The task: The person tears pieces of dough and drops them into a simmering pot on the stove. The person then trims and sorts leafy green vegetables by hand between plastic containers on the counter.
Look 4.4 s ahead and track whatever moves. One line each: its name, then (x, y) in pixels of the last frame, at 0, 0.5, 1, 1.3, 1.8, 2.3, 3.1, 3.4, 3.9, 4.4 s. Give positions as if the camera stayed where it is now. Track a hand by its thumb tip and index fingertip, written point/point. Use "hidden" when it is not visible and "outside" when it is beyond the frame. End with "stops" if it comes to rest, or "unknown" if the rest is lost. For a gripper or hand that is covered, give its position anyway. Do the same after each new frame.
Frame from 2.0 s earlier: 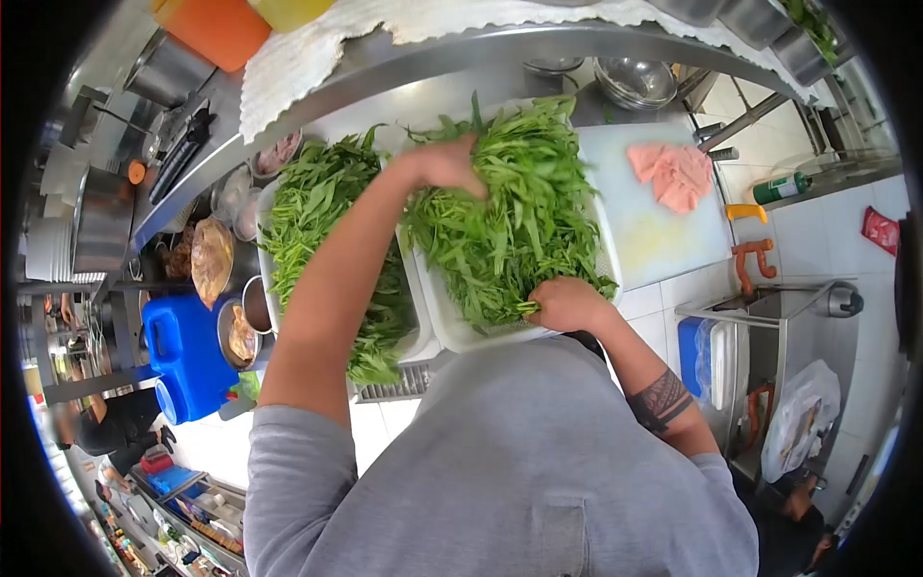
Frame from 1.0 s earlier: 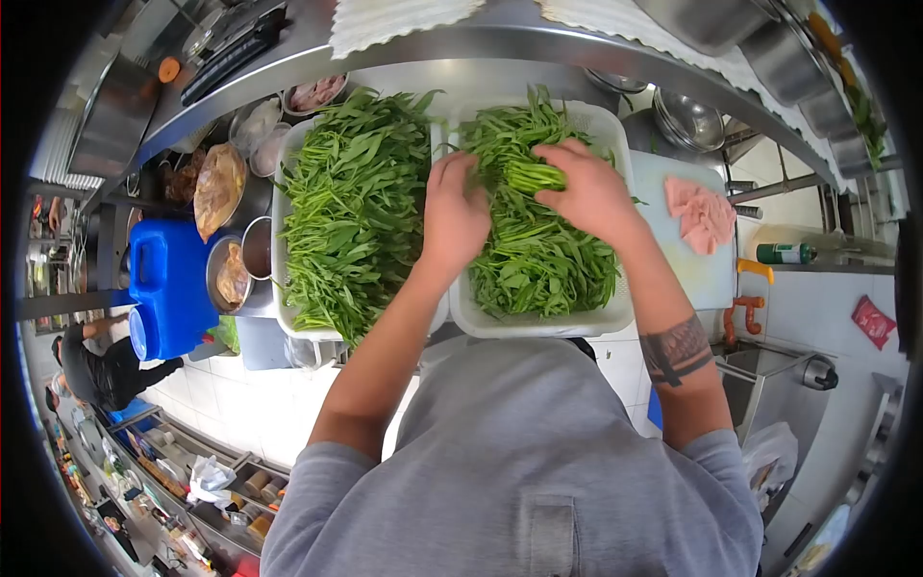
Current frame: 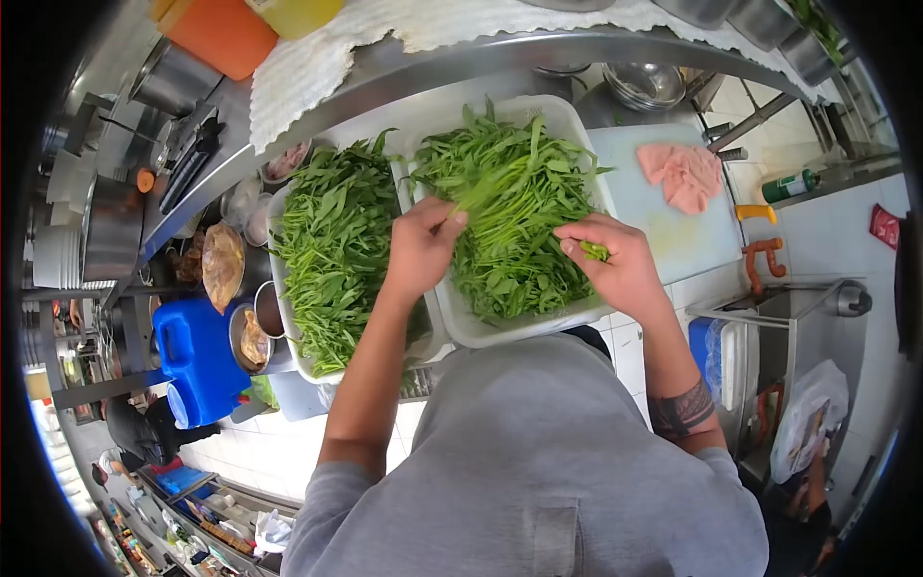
bunch of leafy green stems: (588, 250) (550, 253) (671, 219) (572, 253) (559, 266) (555, 266) (525, 250) (517, 249) (529, 232) (606, 183)
left hand: (464, 215)/(461, 216) (480, 301)/(484, 285) (500, 220)/(484, 186) (494, 217)/(487, 216) (491, 266)/(499, 257) (510, 239)/(512, 236) (497, 235)/(500, 233) (491, 234)/(493, 234) (434, 257)/(438, 262) (275, 370)/(261, 363)
right hand: (569, 247)/(563, 232) (567, 271)/(542, 244) (671, 196)/(675, 182) (562, 253)/(551, 232) (526, 250)/(528, 243) (525, 242)/(530, 245) (516, 249)/(509, 228) (533, 257)/(509, 231) (542, 236)/(523, 218) (591, 165)/(585, 162)

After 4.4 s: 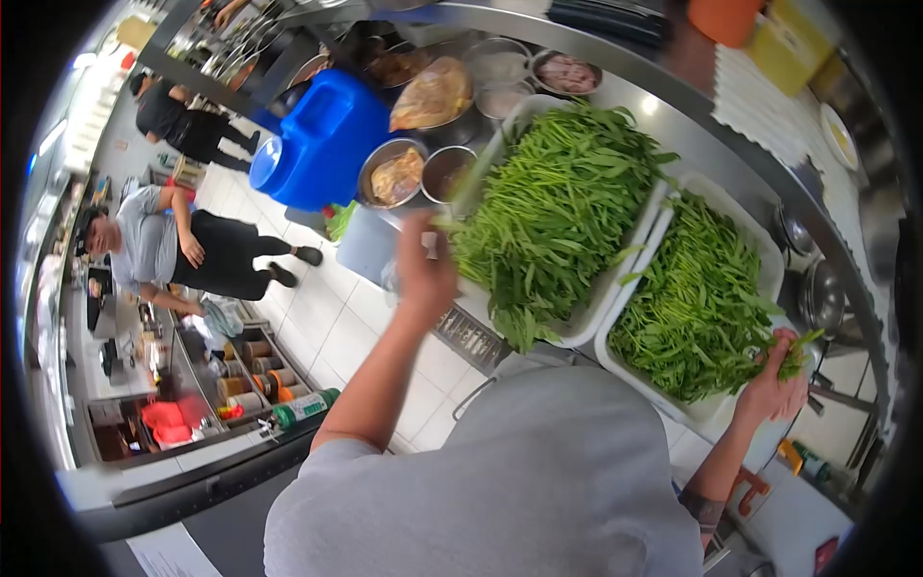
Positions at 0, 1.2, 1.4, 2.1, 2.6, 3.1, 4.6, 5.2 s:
bunch of leafy green stems: (779, 358) (703, 335) (695, 320) (693, 342) (780, 388) (730, 376) (735, 364) (708, 372)
left hand: (437, 233)/(435, 216) (655, 312)/(668, 306) (660, 302)/(672, 297) (670, 326)/(685, 316) (678, 314)/(686, 307) (712, 350)/(722, 336) (697, 318)/(697, 314) (685, 350)/(680, 352)
right hand: (784, 340)/(779, 332) (711, 346)/(710, 314) (705, 341)/(705, 311) (698, 354)/(702, 326) (775, 371)/(787, 360) (726, 383)/(743, 341) (731, 358)/(740, 339) (706, 370)/(714, 346)

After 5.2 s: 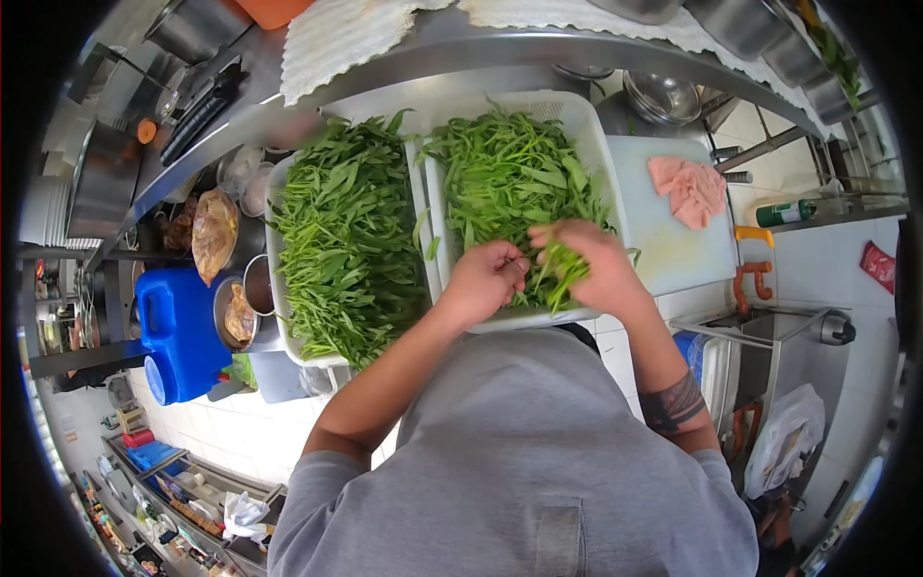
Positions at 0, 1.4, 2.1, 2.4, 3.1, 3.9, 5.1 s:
bunch of leafy green stems: (562, 265) (578, 266) (674, 258) (661, 266) (546, 258) (571, 253) (649, 251)
left hand: (527, 264)/(528, 268) (560, 243)/(550, 216) (473, 171)/(471, 161) (490, 171)/(490, 161) (520, 242)/(513, 225) (536, 236)/(541, 217) (508, 282)/(509, 269)
right hand: (561, 265)/(544, 240) (567, 267)/(567, 232) (667, 231)/(689, 223) (648, 249)/(664, 241) (557, 269)/(534, 236) (561, 248)/(569, 220) (685, 218)/(683, 203)

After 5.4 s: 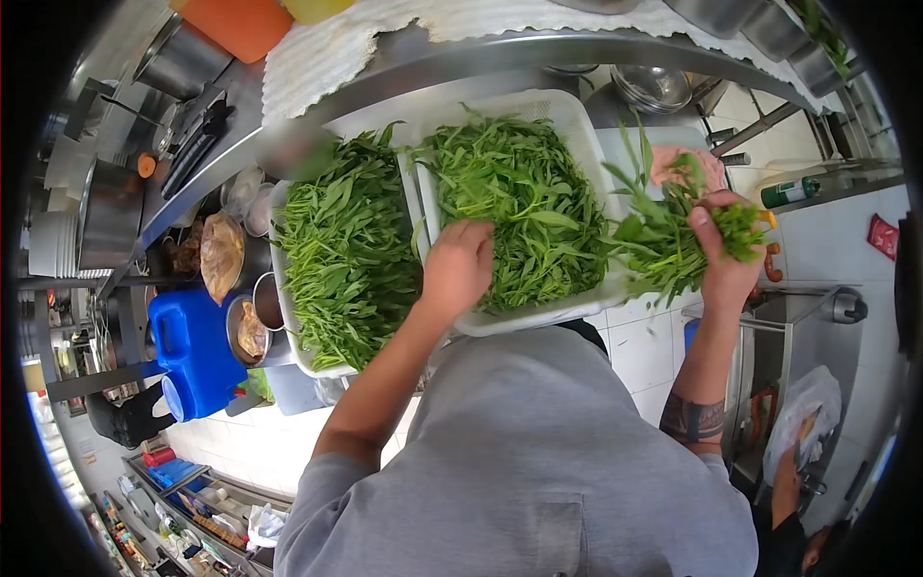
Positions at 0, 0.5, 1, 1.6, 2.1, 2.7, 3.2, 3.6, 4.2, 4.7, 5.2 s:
bunch of leafy green stems: (684, 237) (604, 242) (421, 260) (304, 267) hidden hidden hidden hidden hidden hidden hidden
bunch of leafy green stems: hidden hidden hidden hidden hidden (579, 250) (552, 268) (645, 221) (593, 253) (547, 221) (512, 218)
left hand: (490, 247)/(490, 234) (538, 243)/(557, 215) (372, 309)/(342, 278) (409, 337)/(385, 309) (451, 315)/(450, 300) (481, 230)/(483, 220) (544, 280)/(544, 268) (507, 230)/(496, 197) (499, 195)/(486, 181) (476, 214)/(477, 203) (498, 228)/(500, 201)
right hand: (696, 210)/(711, 195) (597, 240)/(581, 216) (428, 252)/(379, 214) (285, 300)/(276, 235) (533, 215)/(524, 206) (581, 252)/(586, 250) (571, 257)/(571, 236) (658, 216)/(651, 187) (593, 254)/(587, 234) (538, 230)/(533, 205) (519, 239)/(502, 197)

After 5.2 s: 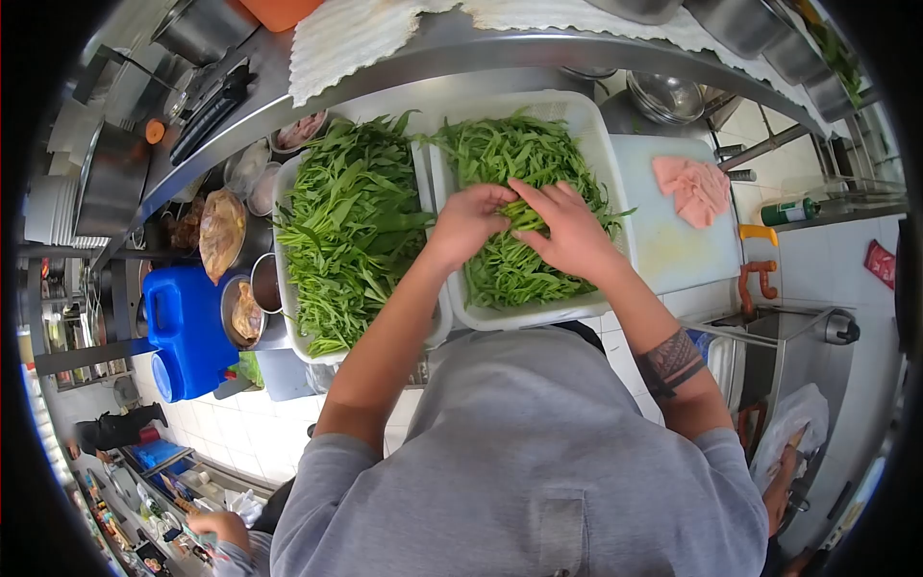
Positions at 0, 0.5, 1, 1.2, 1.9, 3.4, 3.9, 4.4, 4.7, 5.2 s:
bunch of leafy green stems: (525, 213) (560, 196) (541, 255) (549, 245) (554, 256) (553, 270) (623, 240) (628, 240) (556, 224) (557, 225)
left hand: (510, 222)/(513, 196) (488, 209)/(493, 195) (476, 202)/(484, 184) (489, 233)/(506, 221) (520, 241)/(524, 231) (484, 242)/(493, 229) (496, 215)/(493, 199) (505, 210)/(506, 196) (527, 209)/(522, 199) (529, 224)/(527, 227)
right hand: (531, 235)/(518, 192) (559, 184)/(560, 168) (543, 275)/(538, 246) (565, 271)/(551, 260) (558, 267)/(545, 253) (564, 286)/(545, 264) (618, 237)/(612, 221) (634, 222)/(631, 196) (534, 284)/(544, 185) (545, 247)/(553, 221)

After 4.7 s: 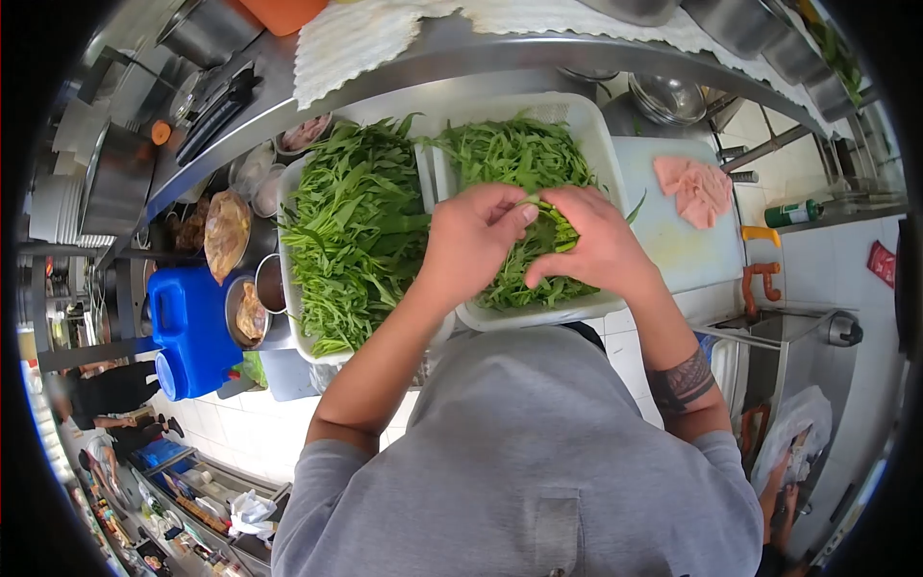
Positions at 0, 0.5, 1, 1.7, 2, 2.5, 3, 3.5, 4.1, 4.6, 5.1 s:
bunch of leafy green stems: (557, 225) (558, 226) (433, 193) (322, 199) hidden hidden hidden hidden hidden hidden hidden
bunch of leafy green stems: hidden hidden hidden hidden hidden hidden hidden (561, 205) (581, 211) (582, 207) (536, 230)
left hand: (528, 210)/(523, 200) (530, 226)/(528, 228) (485, 276)/(484, 254) (397, 274)/(370, 234) (391, 277)/(364, 236) (507, 227)/(503, 169) (495, 216)/(494, 189) (476, 232)/(467, 196) (533, 219)/(529, 194) (538, 219)/(540, 205) (526, 231)/(523, 220)
right hand: (535, 285)/(545, 186) (546, 248)/(555, 223) (424, 207)/(438, 167) (295, 229)/(285, 161) (523, 213)/(513, 187) (561, 274)/(541, 247) (566, 221)/(553, 210) (556, 220)/(551, 187) (585, 226)/(586, 211) (612, 207)/(620, 168) (542, 238)/(536, 219)

